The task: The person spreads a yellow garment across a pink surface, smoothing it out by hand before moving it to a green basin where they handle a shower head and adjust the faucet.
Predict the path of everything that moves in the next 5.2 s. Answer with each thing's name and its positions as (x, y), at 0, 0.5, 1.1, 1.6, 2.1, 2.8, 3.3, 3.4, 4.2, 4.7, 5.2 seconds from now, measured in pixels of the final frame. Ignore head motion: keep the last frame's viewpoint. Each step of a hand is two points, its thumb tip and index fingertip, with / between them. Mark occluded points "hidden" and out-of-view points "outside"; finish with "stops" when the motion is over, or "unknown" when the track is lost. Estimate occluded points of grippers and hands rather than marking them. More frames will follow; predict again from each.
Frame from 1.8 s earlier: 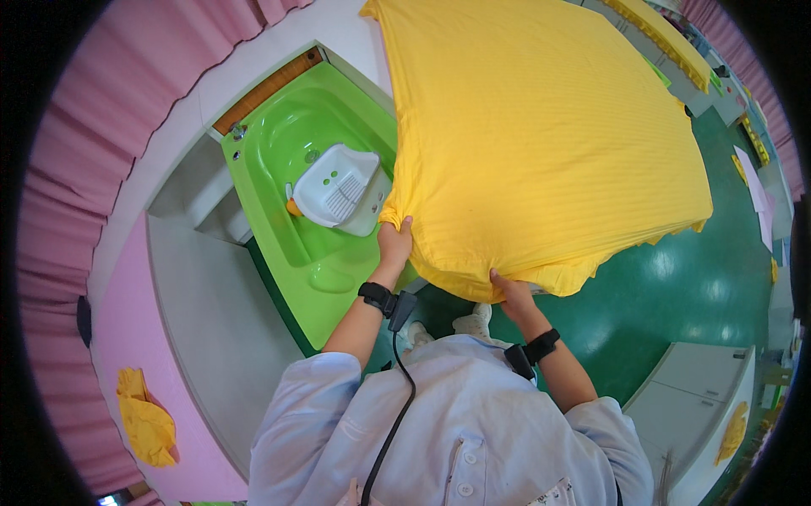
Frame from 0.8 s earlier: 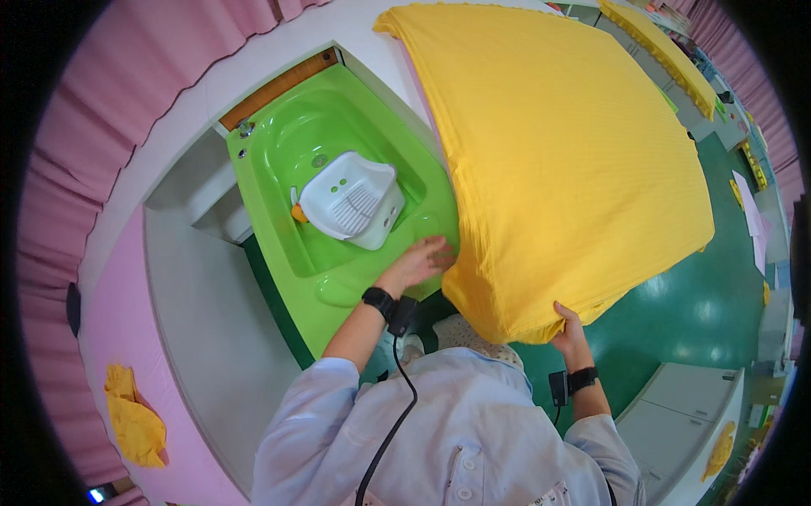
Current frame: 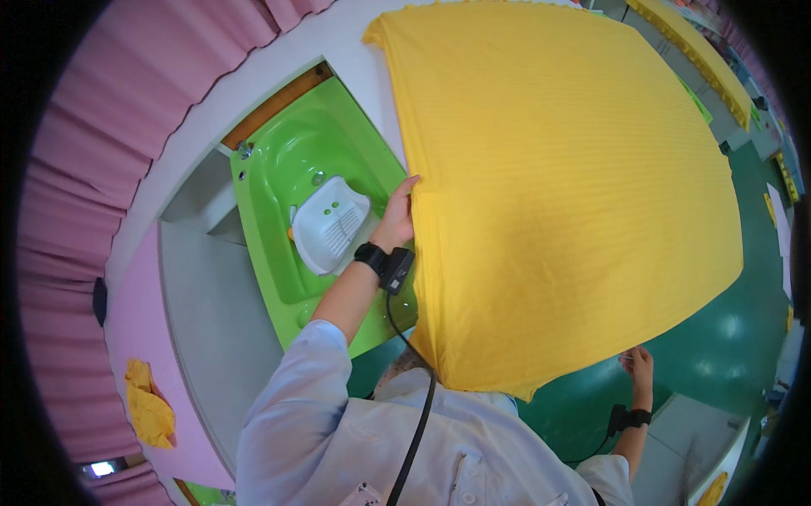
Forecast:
large pad with yellow ruffled cover: (558, 190) (549, 180) (545, 179) (539, 168) (522, 153) (527, 197) (532, 221) (527, 219) (569, 217) (550, 176) (612, 184)
left hand: (421, 180)/(437, 181) (400, 175)/(414, 176) (386, 147)/(393, 155) (384, 105)/(396, 120) (351, 93)/(345, 64) (420, 255)/(424, 250) (406, 255)/(412, 251) (396, 250)/(399, 247) (416, 332)/(411, 308) (334, 269)/(307, 269) (443, 296)/(423, 290)
right hand: (633, 344)/(627, 347) (629, 342)/(623, 344) (627, 350)/(620, 354) (630, 358)/(624, 361) (628, 357)/(623, 362) (620, 348)/(598, 338) (588, 370)/(585, 365) (589, 378)/(592, 369) (615, 362)/(622, 355) (654, 370)/(658, 366) (708, 313)/(710, 313)

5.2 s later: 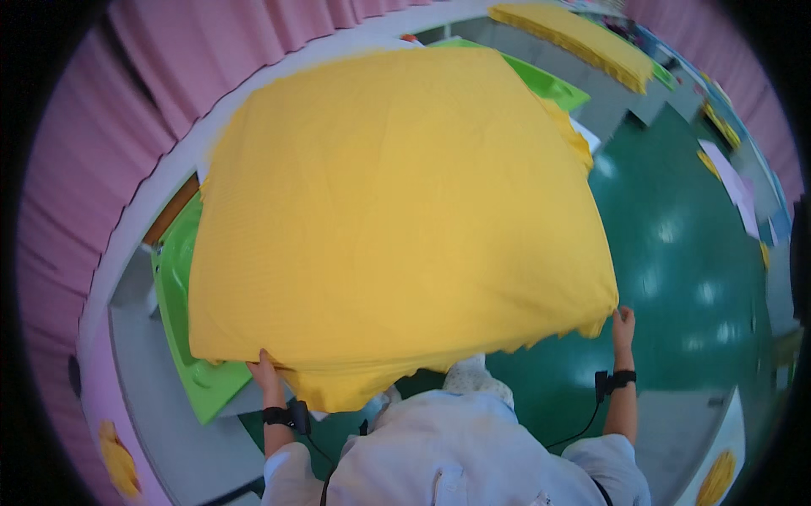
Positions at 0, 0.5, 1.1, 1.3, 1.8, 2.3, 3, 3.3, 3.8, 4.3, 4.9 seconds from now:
large pad with yellow ruffled cover: (399, 215) (393, 215) (400, 210) (397, 211) (379, 216) (369, 188) (383, 200) (378, 209) (386, 191) (387, 193) (377, 185)
left hand: (265, 349)/(255, 346) (302, 352)/(282, 351) (263, 288)/(246, 280) (251, 278)/(231, 272) (273, 322)/(252, 313) (315, 362)/(284, 360) (327, 340)/(302, 348) (390, 335)/(366, 345) (432, 343)/(433, 350) (404, 344)/(385, 367) (425, 345)/(403, 368)
right hand: (614, 313)/(622, 311) (593, 279)/(590, 280) (562, 345)/(568, 338) (551, 355)/(556, 349) (452, 407)/(440, 399) (565, 366)/(560, 362) (600, 200)/(598, 201) (580, 133)/(578, 131) (556, 117)/(554, 119) (595, 163)/(593, 164) (577, 150)/(577, 141)

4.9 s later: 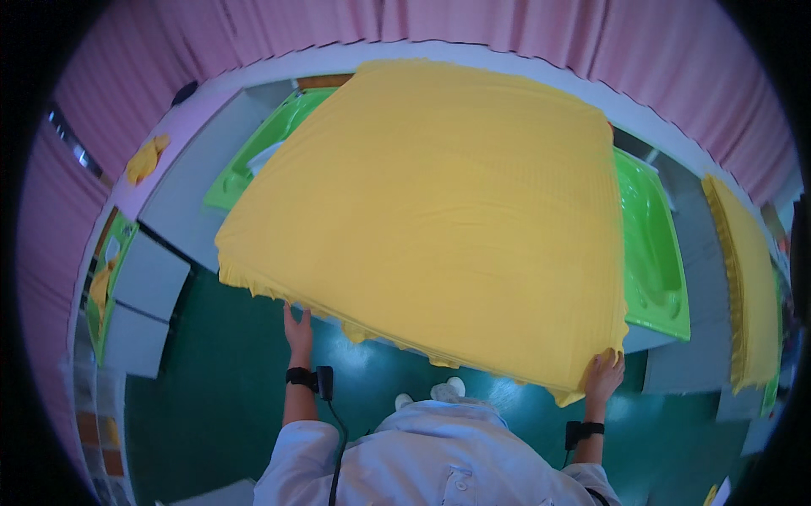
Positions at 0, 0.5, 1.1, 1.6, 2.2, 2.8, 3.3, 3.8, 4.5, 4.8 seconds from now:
large pad with yellow ruffled cover: (450, 209) (187, 162) stops
left hand: (305, 312)/(284, 307) (260, 400)/(235, 382) (181, 389)/(167, 370) (136, 339)/(119, 330) (115, 343)/(102, 339) (99, 301)/(94, 297) (113, 271)/(113, 269) (140, 261)/(142, 258) (135, 264)/(136, 258) (126, 257)/(124, 251)
right hand: (596, 356)/(608, 351) (433, 308)/(439, 273) (289, 294)/(283, 265) (190, 257)/(184, 232) (146, 261)/(139, 244) (133, 236)/(130, 225) (132, 227)/(131, 219) (130, 230)/(132, 222) (130, 228)/(131, 221) (130, 223)/(131, 217)

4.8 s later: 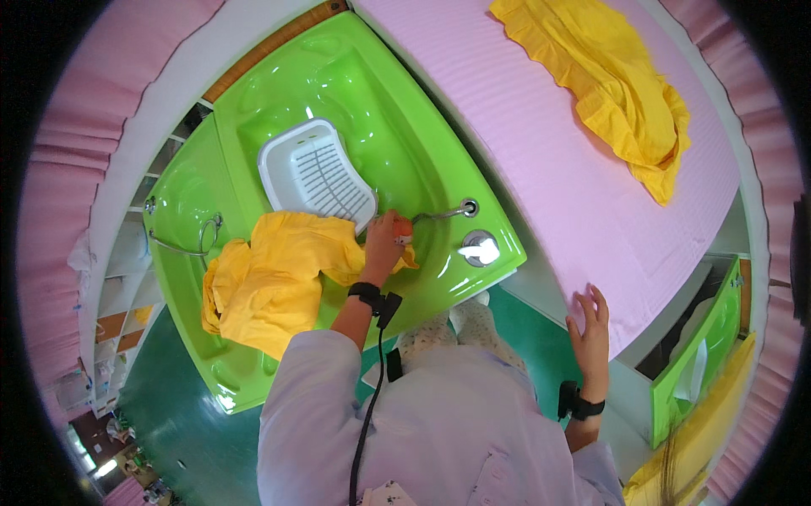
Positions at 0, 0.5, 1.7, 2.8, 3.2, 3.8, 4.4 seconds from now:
orange shower head: (399, 231) (356, 233) (131, 157) (204, 88) (357, 99) (469, 158) (482, 181)
left hand: (399, 241)/(399, 220) (370, 247)/(359, 215) (125, 175)/(113, 131) (230, 81)/(207, 21) (384, 125)/(361, 47) (471, 184)/(477, 132) (477, 200)/(487, 162)
right hand: (575, 321)/(582, 295) (585, 300)/(593, 278) (597, 310)/(607, 292) (609, 301)/(620, 283) (610, 308)/(622, 290) (615, 322)/(626, 305) (615, 341)/(628, 327)

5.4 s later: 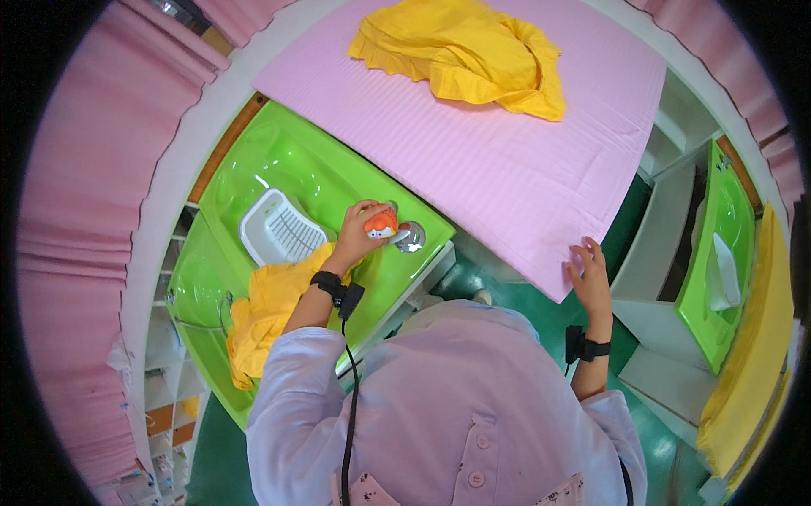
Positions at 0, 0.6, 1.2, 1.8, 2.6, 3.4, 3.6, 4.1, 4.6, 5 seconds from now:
orange shower head: (380, 223) (379, 248) (379, 248) (393, 235) (391, 207) (398, 216) (398, 219) (393, 224) (399, 217) (399, 217)
left hand: (381, 238)/(385, 205) (340, 323)/(320, 292) (303, 434)/(283, 424) (285, 429)/(270, 419) (277, 404)/(266, 393) (276, 419)/(267, 411) (276, 417)/(268, 408) (283, 420)/(275, 412) (287, 443)/(264, 437) (281, 485)/(258, 484)
right hand: (568, 266)/(572, 249) (507, 254)/(500, 227) (424, 301)/(407, 275) (408, 238)/(391, 210) (403, 220)/(387, 195) (407, 226)/(389, 199) (408, 232)/(392, 204) (403, 241)/(377, 212) (309, 327)/(267, 305) (286, 406)/(245, 396)

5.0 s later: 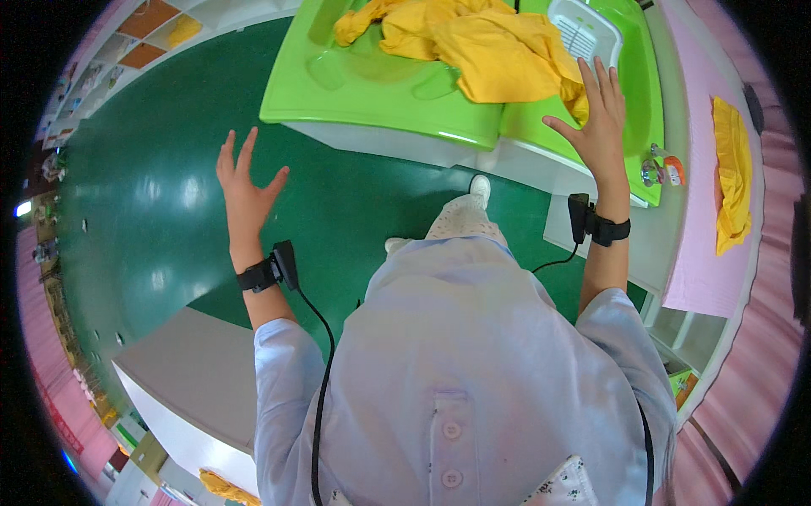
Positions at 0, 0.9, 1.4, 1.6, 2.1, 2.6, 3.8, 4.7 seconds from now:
crumpled yellow cloth: (488, 44) (488, 44) (488, 44) (488, 44) (488, 44) (488, 44) (484, 71) (477, 92)
left hand: (277, 167)/(254, 127) (154, 119)/(137, 91) (143, 68)/(139, 45) unknown
right hand: (546, 117)/(577, 63) (349, 19)/outside (295, 8)/outside (304, 8)/outside outside outside (410, 73)/(414, 83) (429, 38)/(427, 49)

